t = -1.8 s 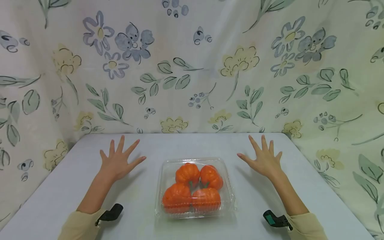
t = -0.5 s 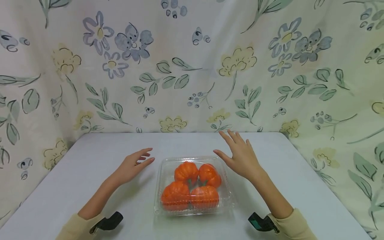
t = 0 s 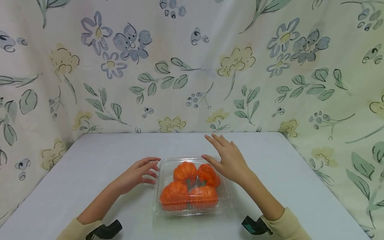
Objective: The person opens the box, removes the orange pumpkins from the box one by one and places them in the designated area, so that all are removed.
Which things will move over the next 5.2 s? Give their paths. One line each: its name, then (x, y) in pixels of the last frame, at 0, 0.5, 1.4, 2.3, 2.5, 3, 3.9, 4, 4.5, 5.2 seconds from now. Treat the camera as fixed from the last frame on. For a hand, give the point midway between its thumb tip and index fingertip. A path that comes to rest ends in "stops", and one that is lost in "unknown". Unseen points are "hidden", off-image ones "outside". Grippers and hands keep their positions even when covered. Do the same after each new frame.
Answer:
left hand: (158, 163) (162, 163) (160, 166) (157, 191) (157, 196) (157, 202) (155, 206) (155, 207) (156, 204) (157, 192)
right hand: (204, 148) (190, 159) (166, 187) (165, 198) (165, 198) (165, 199) (165, 199) (165, 199) (165, 198) (166, 194)

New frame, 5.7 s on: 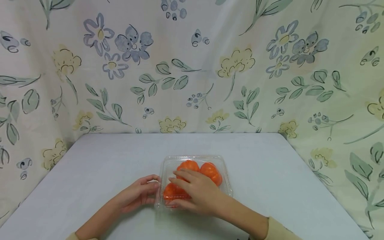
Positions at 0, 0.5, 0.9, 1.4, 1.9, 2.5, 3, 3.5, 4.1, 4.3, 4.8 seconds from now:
left hand: (160, 186) (160, 180) (160, 178) stops
right hand: (170, 192) (181, 191) (196, 186) (214, 179) (226, 181) (235, 186) (238, 198) (236, 202) (235, 201) stops

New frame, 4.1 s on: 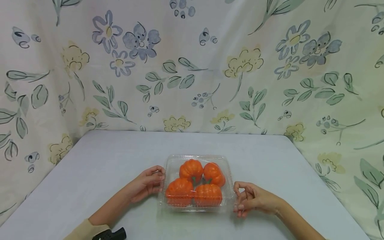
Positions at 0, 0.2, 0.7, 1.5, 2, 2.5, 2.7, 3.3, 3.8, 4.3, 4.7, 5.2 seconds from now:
clear plastic clamshell box: (197, 183) (197, 182) (195, 181) (196, 182) (196, 182) (196, 182) (196, 182) (196, 181) (196, 180) (197, 180) (196, 178) (196, 174)
left hand: (163, 177) (163, 176) (162, 176) (163, 175) (163, 174) (163, 176) (163, 176) (163, 175) (164, 174) (164, 173) (165, 171) (167, 166)
right hand: (239, 204) (239, 203) (238, 203) (237, 205) (238, 203) (238, 197) (238, 194) (235, 182) (234, 172) (235, 166) (234, 161) (233, 153)

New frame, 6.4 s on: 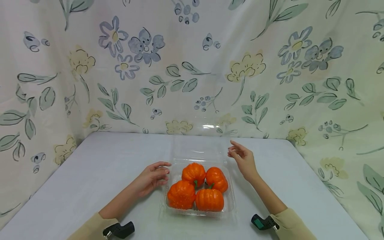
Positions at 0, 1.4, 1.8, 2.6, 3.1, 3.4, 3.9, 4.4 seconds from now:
right hand: (230, 146) (227, 149) (227, 151) (226, 151) (224, 157) (222, 162) (215, 170) (212, 177)

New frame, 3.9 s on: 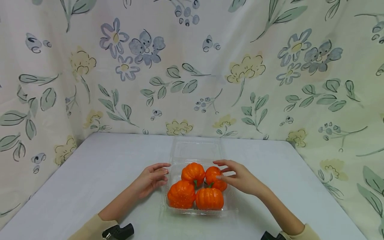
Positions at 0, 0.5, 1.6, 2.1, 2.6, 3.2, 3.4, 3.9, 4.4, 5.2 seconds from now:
small orange pumpkin: (216, 179) (215, 178) (215, 177) (215, 175) (217, 174) (219, 171) (219, 171) (220, 172) (221, 171) (226, 169)
right hand: (215, 171) (212, 178) (213, 179) (214, 176) (216, 173) (220, 170) (220, 169) (220, 170) (222, 168) (226, 166)

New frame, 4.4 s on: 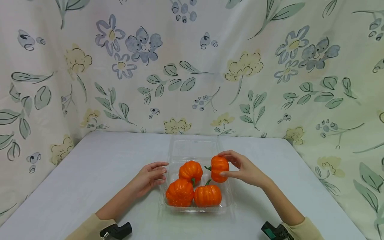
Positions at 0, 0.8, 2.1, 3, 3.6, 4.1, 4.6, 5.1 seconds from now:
small orange pumpkin: (220, 169) (224, 167) (230, 166) (229, 166) (229, 165) (233, 161) (237, 153) (241, 151)
right hand: (220, 166) (224, 164) (231, 164) (233, 163) (232, 162) (235, 159) (240, 150) (243, 148)

